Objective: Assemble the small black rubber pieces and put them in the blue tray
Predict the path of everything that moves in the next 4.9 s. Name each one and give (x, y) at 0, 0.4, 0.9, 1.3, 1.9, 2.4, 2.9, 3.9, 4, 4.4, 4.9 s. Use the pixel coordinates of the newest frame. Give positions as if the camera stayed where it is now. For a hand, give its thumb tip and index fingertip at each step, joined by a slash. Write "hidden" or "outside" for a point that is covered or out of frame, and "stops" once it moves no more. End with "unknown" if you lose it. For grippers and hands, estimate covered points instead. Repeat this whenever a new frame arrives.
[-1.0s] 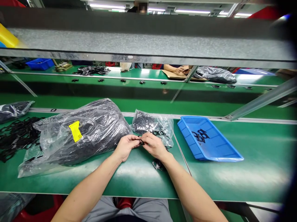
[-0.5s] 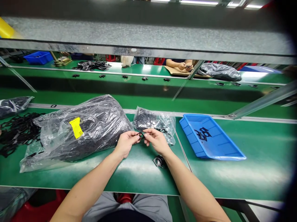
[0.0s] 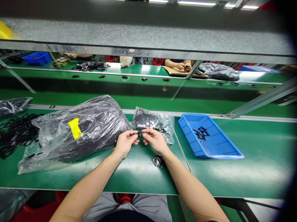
right hand: (143, 134)/(141, 132) (143, 135)/(144, 133) (142, 138)/(143, 140) (141, 137)/(140, 133) (141, 134)/(141, 134) (141, 134)/(143, 135) (142, 135)/(143, 136) stops

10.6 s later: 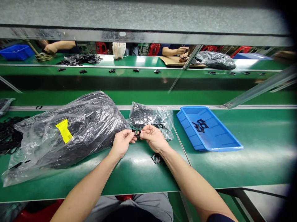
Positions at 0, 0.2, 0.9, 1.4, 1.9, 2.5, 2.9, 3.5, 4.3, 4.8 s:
right hand: (140, 135)/(144, 130) (141, 134)/(145, 129) (141, 134)/(145, 130) (140, 136)/(137, 136) (137, 134)/(139, 133) (138, 134)/(138, 131) (140, 135)/(139, 135) (141, 136)/(139, 138) (140, 135)/(139, 137) (140, 134)/(138, 133)

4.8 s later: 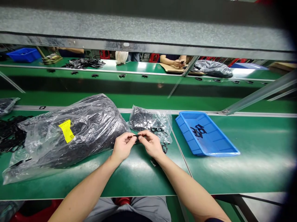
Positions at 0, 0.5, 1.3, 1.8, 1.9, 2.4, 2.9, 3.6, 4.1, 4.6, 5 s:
left hand: (135, 138)/(136, 138) (133, 137)/(135, 137) (133, 138)/(136, 138) (133, 137)/(133, 134) (134, 136)/(134, 134) (134, 136)/(135, 133) (133, 136)/(133, 132) (135, 138)/(137, 136) stops

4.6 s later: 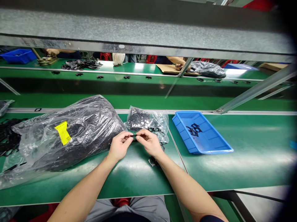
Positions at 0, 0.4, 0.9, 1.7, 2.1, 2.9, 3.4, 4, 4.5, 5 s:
black rubber ring assembly: (135, 136) (134, 137) (135, 137) (133, 136) (133, 136) (133, 138) (134, 136) (160, 116) (195, 129) (195, 129)
left hand: (132, 138)/(134, 136) (132, 138)/(134, 136) (132, 139)/(134, 137) (131, 137)/(131, 138) (130, 137)/(132, 138) (132, 137)/(133, 136) (134, 139)/(134, 137) (134, 139)/(134, 139) (134, 140)/(135, 141) (135, 142)/(137, 143)
right hand: (137, 137)/(136, 135) (137, 137)/(137, 138) (137, 136)/(137, 136) (135, 138)/(133, 137) (136, 139)/(132, 138) (134, 139)/(132, 139) (136, 137)/(134, 133) (163, 120)/(164, 120) (186, 115)/(183, 114) (159, 146)/(158, 143)

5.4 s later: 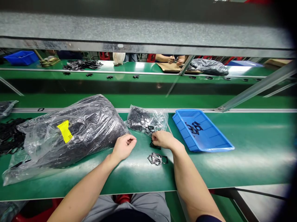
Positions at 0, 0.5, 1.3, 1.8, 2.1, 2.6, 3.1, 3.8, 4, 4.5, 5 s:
black rubber frame piece: (155, 146) (150, 143) (138, 139) (134, 140) (132, 140) (130, 140) (131, 136) stops
black rubber ring piece: (151, 128) (151, 128) (151, 128) (151, 128) (152, 126) (157, 123) (139, 132) (136, 132) stops
left hand: (135, 141)/(137, 142) (136, 141)/(137, 142) (135, 139)/(138, 138) (135, 138)/(135, 137) (134, 137)/(134, 137) (133, 137)/(133, 136) (132, 136)/(136, 135) (132, 134)/(132, 130) (133, 135)/(131, 131) (133, 136)/(131, 132) (132, 134)/(132, 130)
right hand: (156, 142)/(154, 142) (151, 140)/(150, 141) (141, 135)/(142, 138) (152, 128)/(151, 127) (154, 127)/(152, 125) (154, 123)/(155, 124) (138, 133)/(141, 133) (136, 133)/(138, 133) (137, 132)/(138, 133) (135, 135)/(138, 134) (137, 137)/(136, 138)

